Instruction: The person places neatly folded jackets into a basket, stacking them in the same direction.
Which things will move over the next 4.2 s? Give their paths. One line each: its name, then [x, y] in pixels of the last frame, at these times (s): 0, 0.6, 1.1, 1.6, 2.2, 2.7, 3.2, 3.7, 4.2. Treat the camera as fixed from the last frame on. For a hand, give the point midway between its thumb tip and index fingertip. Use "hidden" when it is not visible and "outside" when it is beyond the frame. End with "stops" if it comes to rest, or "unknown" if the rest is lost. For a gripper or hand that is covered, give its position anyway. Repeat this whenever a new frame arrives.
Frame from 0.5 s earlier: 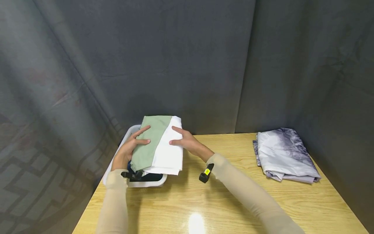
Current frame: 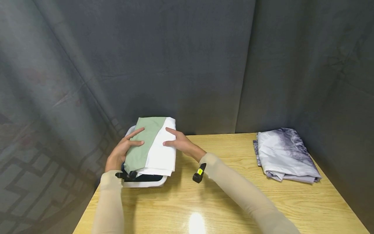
folded green and white jacket: [151, 146] [145, 148] [144, 150] [145, 153] [146, 155] stops
left hand: [145, 136] [138, 137] [135, 139] [137, 143] [136, 146] [134, 139] [143, 134] [157, 132] [173, 132]
right hand: [166, 136] [160, 138] [158, 140] [162, 144] [169, 145] [171, 146] [175, 144] [184, 141] [199, 140]

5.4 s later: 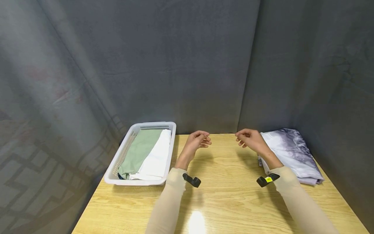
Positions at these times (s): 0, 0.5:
left hand: [210, 136] [226, 140]
right hand: [240, 136] [254, 135]

